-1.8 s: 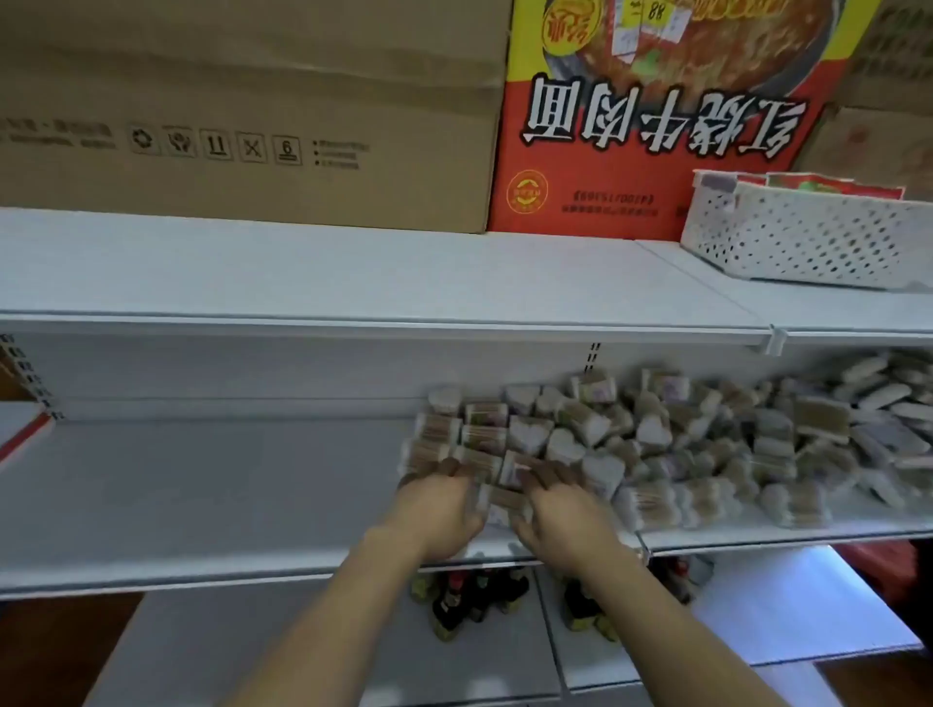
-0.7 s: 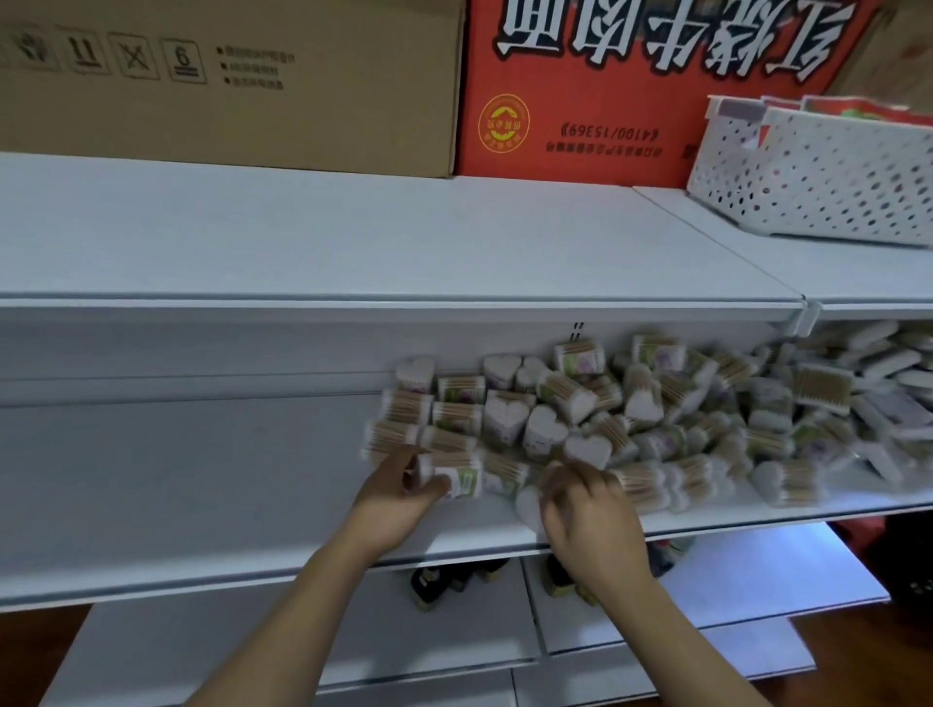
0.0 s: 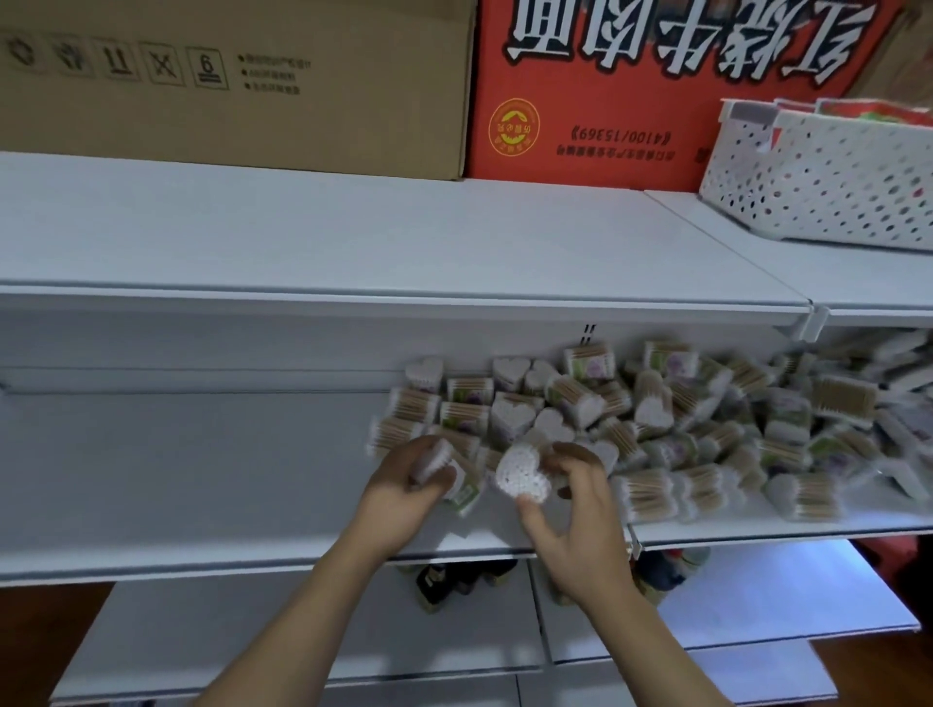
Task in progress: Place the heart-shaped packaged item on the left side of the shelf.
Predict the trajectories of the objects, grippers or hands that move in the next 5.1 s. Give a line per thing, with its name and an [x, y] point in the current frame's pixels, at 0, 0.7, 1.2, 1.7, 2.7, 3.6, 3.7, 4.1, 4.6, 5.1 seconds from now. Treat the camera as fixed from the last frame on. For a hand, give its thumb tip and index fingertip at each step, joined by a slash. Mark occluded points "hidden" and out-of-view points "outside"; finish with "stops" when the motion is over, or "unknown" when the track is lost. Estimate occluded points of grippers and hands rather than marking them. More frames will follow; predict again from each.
heart-shaped cotton swab box: [449, 474] [172, 513] outside outside outside outside outside outside outside outside
heart-shaped cotton swab box: [523, 474] [251, 494] [34, 483] [57, 427] [3, 376] [13, 370] stops
left hand: [448, 473]/[437, 436] [170, 481]/[163, 460] outside outside outside outside outside outside [62, 457]/[76, 417] [308, 451]/[310, 411]
right hand: [522, 494]/[540, 463] [207, 533]/[228, 472] outside/[16, 443] [27, 437]/[30, 405] outside outside outside outside [134, 448]/[169, 410] [391, 473]/[410, 426]

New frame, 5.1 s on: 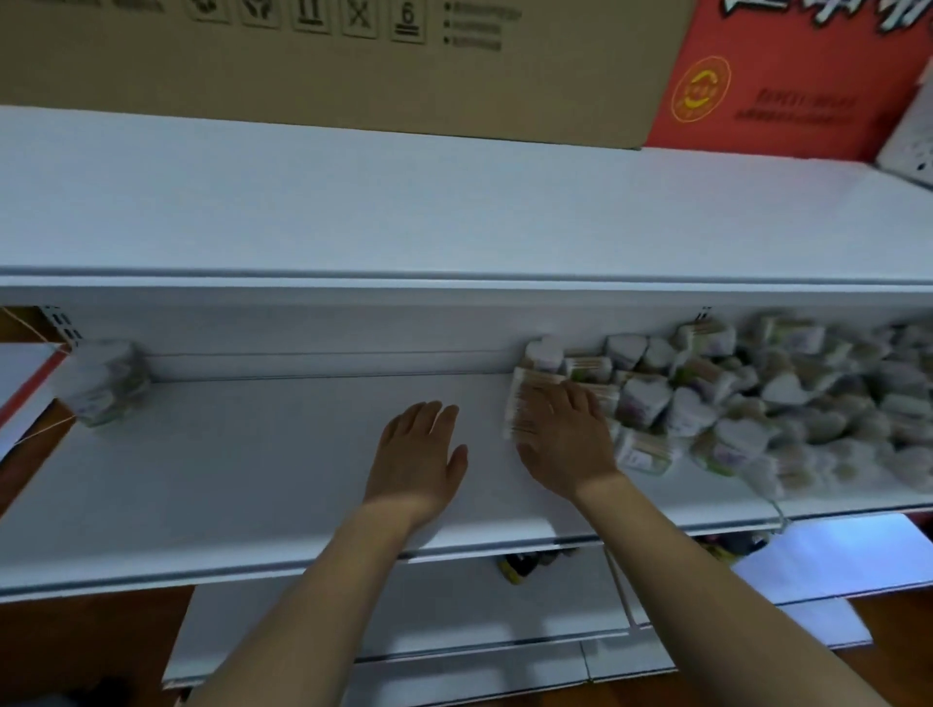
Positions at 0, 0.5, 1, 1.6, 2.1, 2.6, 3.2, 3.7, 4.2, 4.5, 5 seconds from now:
heart-shaped cotton swab box: [522, 418] [529, 407] [531, 428] [491, 436] [152, 491] outside outside outside outside outside [7, 472]
heart-shaped cotton swab box: [644, 452] [644, 452] [635, 454] [549, 424] [269, 442] [88, 442] [73, 421] [57, 419] stops
left hand: [462, 438]/[450, 396] [535, 409]/[521, 398] [548, 426]/[523, 407] [474, 408]/[472, 389] [145, 450]/[146, 442] outside outside outside outside outside outside/[18, 496]
right hand: [531, 457]/[541, 409] [546, 431]/[559, 397] [649, 481]/[656, 457] [556, 433]/[559, 383] [227, 471]/[258, 414] [54, 472]/[75, 417] [102, 447]/[63, 396] [101, 447]/[53, 387] outside/[2, 418] outside [27, 478]/[32, 463]

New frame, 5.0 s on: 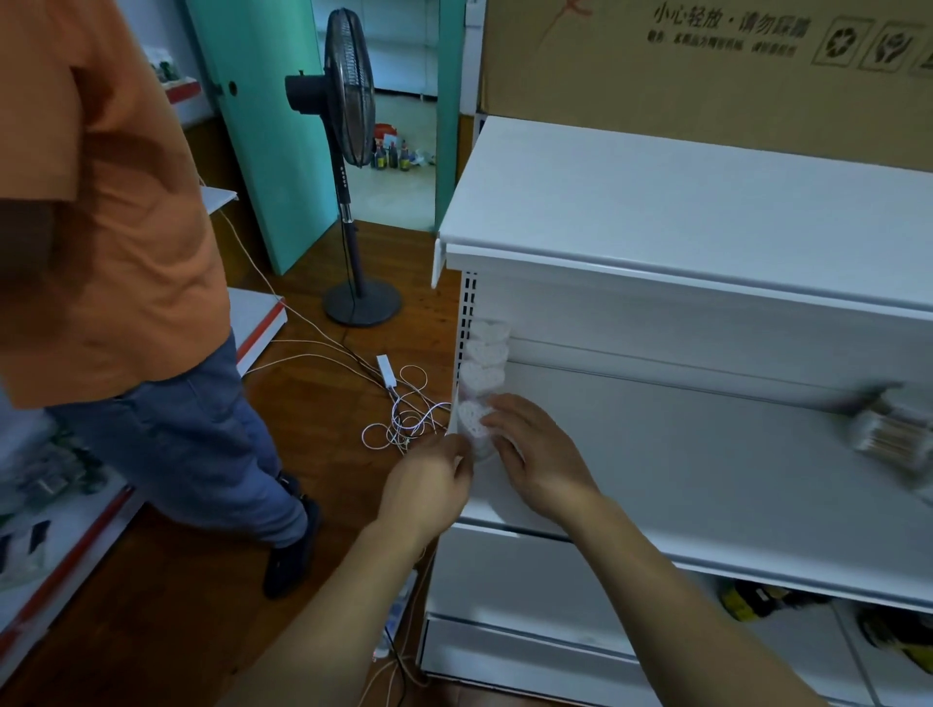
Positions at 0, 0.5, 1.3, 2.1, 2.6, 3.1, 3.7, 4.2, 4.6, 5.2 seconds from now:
heart-shaped cotton swab box: outside outside outside [929, 491] [795, 455] [801, 451] [737, 480] [549, 499] [434, 520] [434, 520]
heart-shaped cotton swab box: [889, 436] [889, 436] [889, 436] [889, 436] [873, 430] [894, 445] [823, 437] [608, 446] [480, 462] [470, 444]
left hand: [467, 454]/[470, 446] [467, 478]/[461, 466] [739, 506]/[708, 476] outside [836, 475]/[803, 437] [850, 471]/[806, 418] [774, 498]/[739, 465] [568, 508]/[530, 474] [451, 524]/[427, 484] [446, 524]/[427, 488]
right hand: [499, 435]/[486, 421] [525, 442]/[485, 396] [796, 508]/[798, 469] outside [897, 468]/[892, 442] [898, 471]/[894, 439] [866, 448]/[847, 423] [619, 455]/[622, 423] [471, 479]/[485, 451] [472, 462]/[476, 440]

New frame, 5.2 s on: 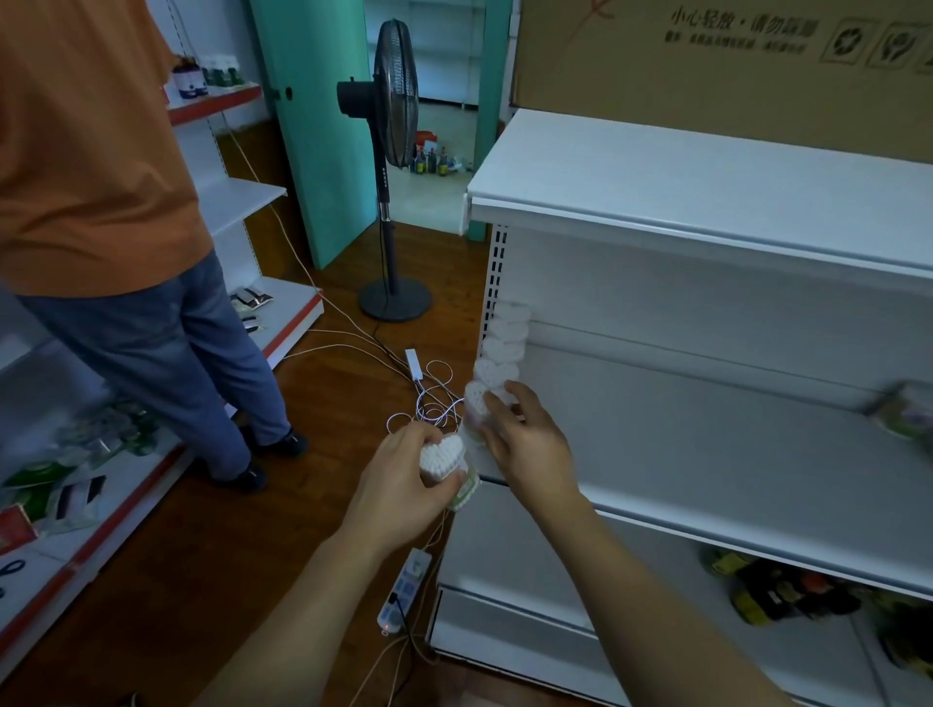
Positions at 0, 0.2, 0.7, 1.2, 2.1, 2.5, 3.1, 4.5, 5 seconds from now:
heart-shaped cotton swab box: [449, 468] [459, 460] [552, 432] [568, 367] [547, 331] stops
heart-shaped cotton swab box: [907, 411] [907, 411] [907, 411] [907, 411] [907, 411] [907, 411] [907, 411] [874, 430] [836, 424]
left hand: [459, 470]/[444, 436] [470, 463]/[457, 427] [565, 447]/[553, 370] [540, 382]/[522, 341] [544, 400]/[521, 342] [582, 375]/[557, 326] [848, 443]/[815, 387] outside/[909, 407] [908, 445]/[870, 386]
right hand: [487, 420]/[491, 403] [495, 428]/[496, 392] [561, 438]/[558, 406] [571, 376]/[573, 364] [570, 369]/[560, 317] [596, 362]/[610, 322] [884, 453]/[913, 417] outside outside

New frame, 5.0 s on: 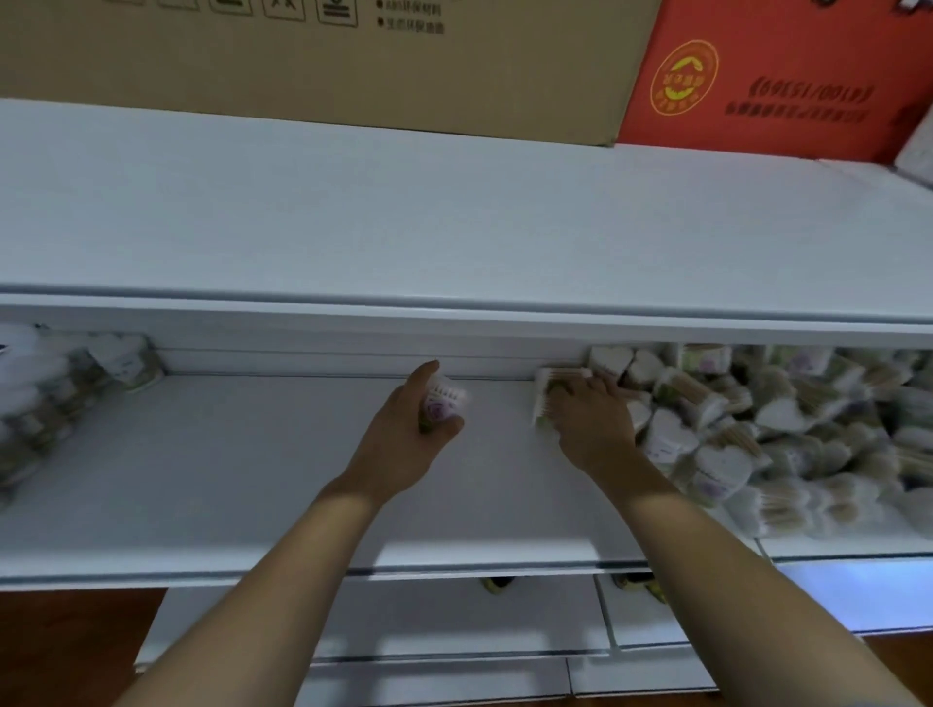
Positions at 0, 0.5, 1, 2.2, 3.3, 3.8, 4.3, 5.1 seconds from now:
heart-shaped cotton swab box: [442, 401] [370, 407] [152, 422] outside [86, 400] [79, 404] [70, 408] [70, 408]
heart-shaped cotton swab box: [555, 399] [430, 396] [227, 408] [100, 388] [99, 371] stops
left hand: [456, 417]/[432, 361] [384, 417]/[367, 369] [153, 423]/[132, 388] outside [10, 430]/[25, 381] [27, 402]/[64, 358] [342, 429]/[346, 372] [649, 470]/[636, 428]
right hand: [567, 419]/[560, 394] [429, 397]/[449, 379] [211, 396]/[248, 390] [114, 421]/[102, 355] [59, 427]/[99, 400] [95, 428]/[149, 385] [372, 454]/[415, 433] [713, 509]/[722, 470]

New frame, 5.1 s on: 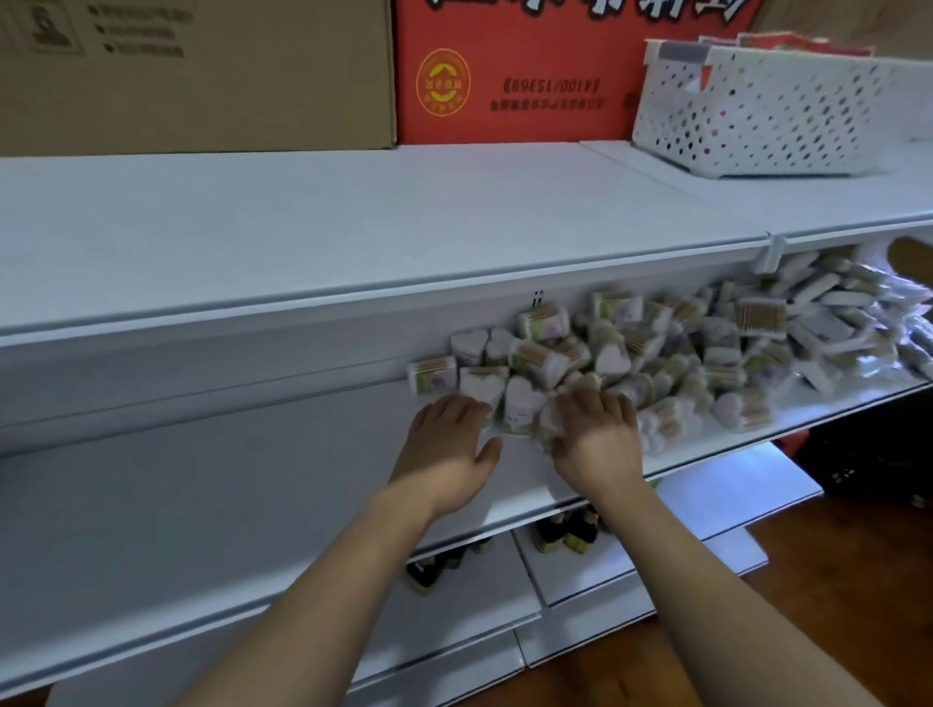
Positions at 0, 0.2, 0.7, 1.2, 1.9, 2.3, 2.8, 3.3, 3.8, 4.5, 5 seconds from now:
heart-shaped cotton swab box: [522, 404] [516, 417] [442, 421] [387, 439] outside outside outside outside outside outside hidden
heart-shaped cotton swab box: [555, 420] [545, 415] [522, 402] [449, 421] outside outside outside outside outside outside hidden
left hand: [498, 433]/[487, 399] [526, 449]/[508, 374] [457, 436]/[441, 378] [411, 452]/[379, 402] outside outside outside outside outside outside outside
right hand: [568, 453]/[570, 418] [512, 436]/[521, 390] [503, 417]/[522, 388] [452, 413]/[454, 393] outside outside outside outside outside outside outside

